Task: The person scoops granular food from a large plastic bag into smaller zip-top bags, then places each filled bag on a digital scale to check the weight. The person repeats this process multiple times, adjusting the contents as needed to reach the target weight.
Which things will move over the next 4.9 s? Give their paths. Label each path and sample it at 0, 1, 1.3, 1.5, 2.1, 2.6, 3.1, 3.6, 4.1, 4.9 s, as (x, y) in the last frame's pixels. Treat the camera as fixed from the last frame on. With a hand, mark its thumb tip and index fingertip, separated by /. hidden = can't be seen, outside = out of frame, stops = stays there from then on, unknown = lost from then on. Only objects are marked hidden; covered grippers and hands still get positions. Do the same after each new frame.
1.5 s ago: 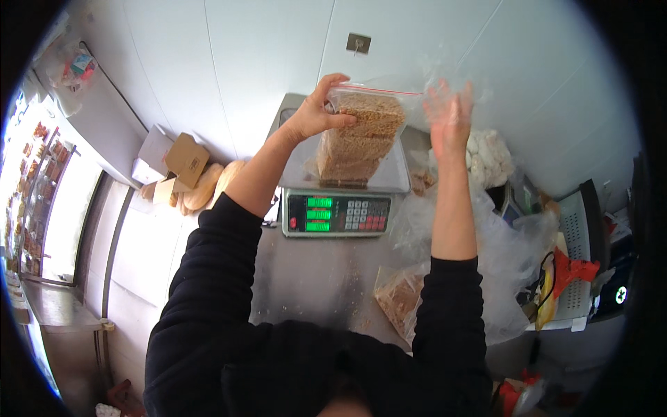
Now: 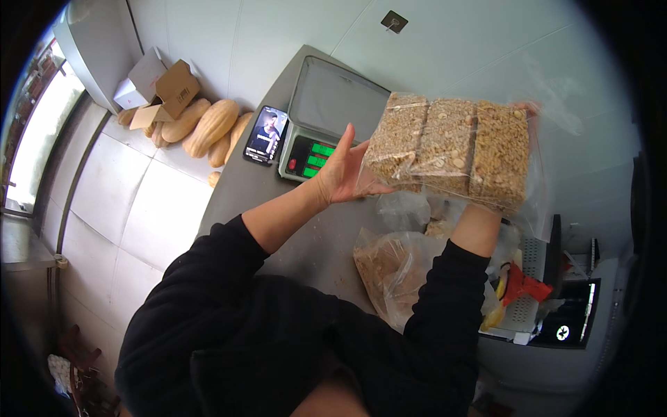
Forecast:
zip-top bag of grain bars: (450, 151) (456, 228) (393, 226) (368, 225) (320, 211) (320, 211) (321, 216) (327, 211) stops
left hand: (353, 123)/(393, 136) (400, 272)/(401, 174) (342, 205)/(345, 181) (320, 208)/(322, 182) (294, 210)/(298, 201) (301, 205)/(307, 191) (318, 194)/(327, 172) (324, 199)/(332, 156) (370, 211)/(371, 203) (366, 253)/(369, 251)
right hand: (529, 115)/(518, 108) (519, 188)/(507, 179) (488, 173)/(471, 168) (451, 178)/(429, 179) (369, 187)/(364, 177) (332, 213)/(326, 195) (347, 211)/(343, 191) (418, 230)/(417, 188) (387, 223)/(378, 184) (437, 209)/(430, 170)

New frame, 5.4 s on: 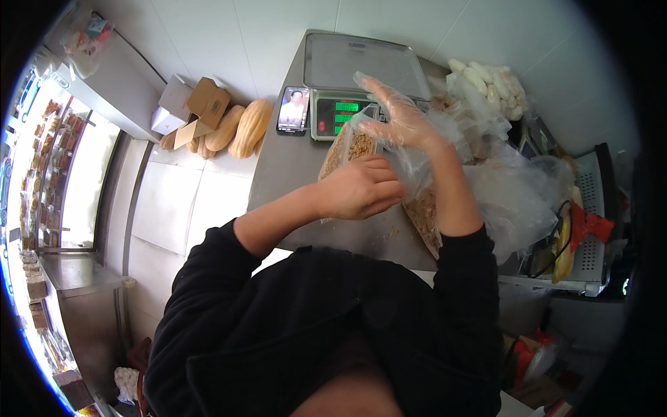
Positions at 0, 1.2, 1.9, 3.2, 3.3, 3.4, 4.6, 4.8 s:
zip-top bag of grain bars: (348, 149) (377, 49) (376, 45) (369, 48) (368, 47) (370, 46) (377, 48) (377, 48)
large clear plastic bag of grain bars: (498, 208) (498, 208) (498, 208) (498, 208) (498, 208) (489, 211) (479, 211) (483, 210)
left hand: (390, 201)/(395, 190) (344, 3)/(346, 2) outside outside outside outside outside (346, 1)/outside
right hand: (365, 123)/(366, 81) (425, 18)/(425, 24) outside/(411, 3) (557, 234)/(549, 232) (550, 242)/(543, 241) (515, 224)/(512, 226) (472, 198)/(472, 191) (488, 195)/(492, 189)

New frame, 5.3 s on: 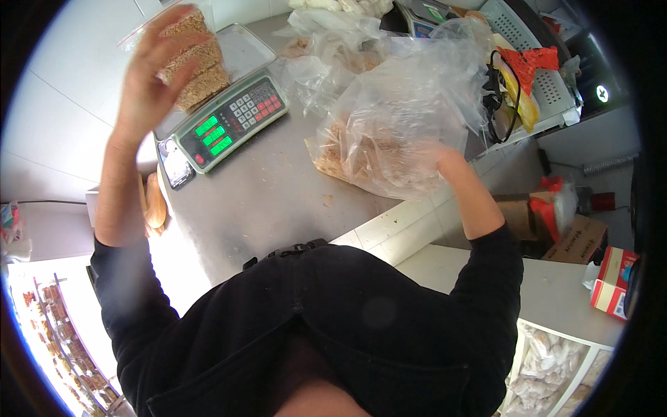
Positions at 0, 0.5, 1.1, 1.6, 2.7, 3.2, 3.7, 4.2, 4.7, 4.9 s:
large clear plastic bag of grain bars: (386, 130) (400, 143) (393, 138) (407, 149) (391, 134) (395, 134) (345, 157) stops
small piece of grain bar: hidden hidden hidden hidden hidden (513, 54) outside (178, 0) stops
left hand: (192, 63)/(203, 40) (342, 170)/(339, 172) (336, 178)/(346, 173) (352, 194)/(364, 192) (378, 193)/(383, 188) (369, 168)/(390, 161) (266, 206)/(281, 187) (251, 214)/(258, 193) (254, 227)/(263, 210) (259, 232)/(268, 217)
right hand: (394, 144)/(392, 129) (393, 158)/(395, 141) (375, 103)/(375, 92) (424, 131)/(421, 119) (370, 111)/(371, 104) (544, 69)/(542, 48) outside outside outside outside

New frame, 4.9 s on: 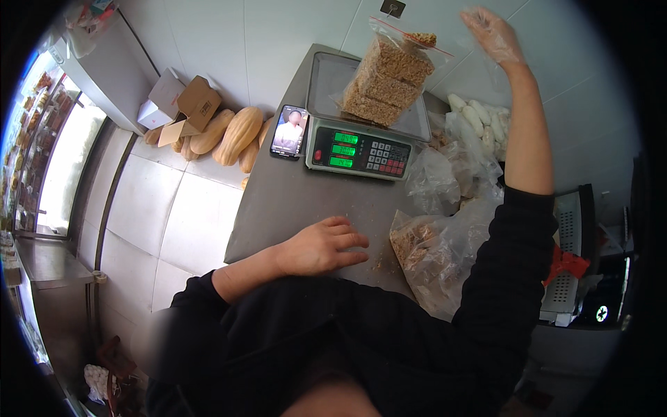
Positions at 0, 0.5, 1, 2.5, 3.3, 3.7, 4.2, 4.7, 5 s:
zip-top bag of grain bars: (387, 80) (387, 80) (387, 81) (352, 232) (347, 238) (347, 234) (345, 235) (343, 235) (349, 234)
small piece of grain bar: (421, 40) (421, 40) (420, 42) (366, 235) (351, 241) (355, 232) (352, 243) (343, 232) hidden
left hand: (346, 259)/(365, 255) (340, 232)/(356, 226) (376, 24)/(384, 21) (314, 238)/(318, 233) (310, 243)/(327, 244) (312, 246)/(327, 247) (317, 247)/(326, 246) (321, 254)/(324, 250) (322, 254)/(308, 247)
right hand: (462, 17)/(473, 22) (463, 23)/(473, 31) (449, 50)/(455, 68) (412, 242)/(416, 238) (373, 261)/(358, 222) (370, 249)/(375, 214) (381, 244)/(379, 241) (354, 249)/(366, 237) (379, 240)/(399, 214)

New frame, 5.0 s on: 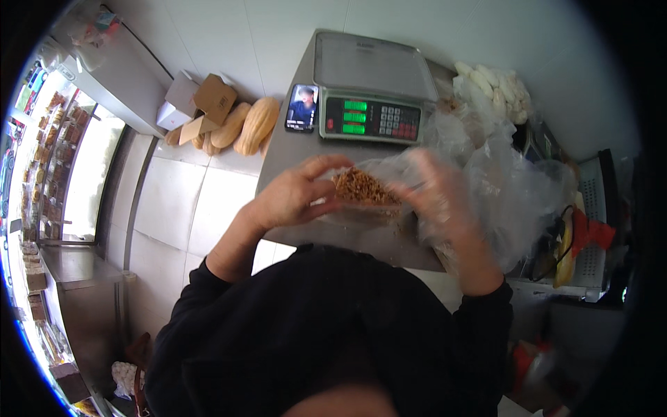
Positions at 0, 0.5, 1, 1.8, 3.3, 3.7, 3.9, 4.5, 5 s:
zip-top bag of grain bars: (365, 192) (367, 196) (366, 196) (371, 188) (350, 178) (355, 175) (355, 175) (360, 178) (369, 177)
left hand: (337, 206)/(321, 199) (329, 195)/(320, 189) (322, 197)/(317, 192) (340, 190)/(354, 155) (311, 177)/(311, 168) (312, 166)/(321, 126) (325, 164)/(332, 133) (328, 171)/(339, 138) (311, 162)/(333, 151)
right hand: (392, 188)/(409, 162) (416, 193)/(422, 196) (412, 200)/(421, 201) (422, 179)/(419, 174) (403, 179)/(401, 164) (402, 176)/(405, 154) (402, 176)/(403, 155) (398, 184)/(394, 152) (423, 154)/(403, 152)

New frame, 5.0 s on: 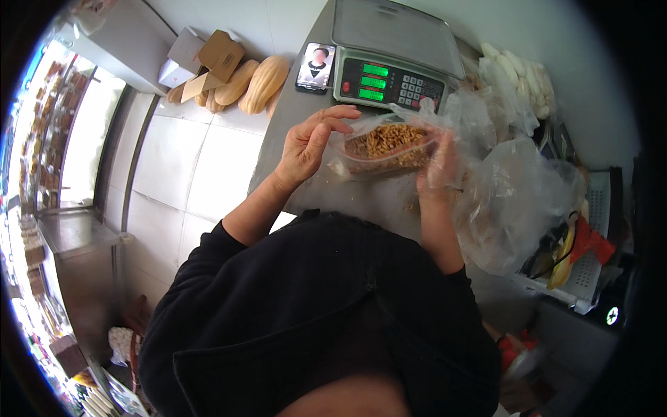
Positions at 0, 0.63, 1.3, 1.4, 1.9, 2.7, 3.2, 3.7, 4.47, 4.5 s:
zip-top bag of grain bars: (386, 149) (476, 167) (523, 188) (529, 186) (537, 191) (404, 175) (397, 181) (388, 175) (378, 160) (379, 160)
left hand: (326, 127)/(351, 117) (393, 129)/(428, 145) (460, 205)/(473, 172) (468, 205)/(478, 172) (475, 206)/(477, 184) (352, 146)/(376, 157) (354, 151)/(371, 162) (347, 154)/(362, 161) (356, 133)/(370, 107) (356, 134)/(371, 107)
right hand: (447, 133)/(425, 127) (575, 125)/(562, 99) (561, 137)/(548, 120) (562, 142)/(549, 125) (572, 142)/(558, 129) (479, 132)/(459, 136) (464, 137)/(446, 133) (451, 137)/(439, 132) (435, 137)/(417, 118) (432, 138)/(412, 120)

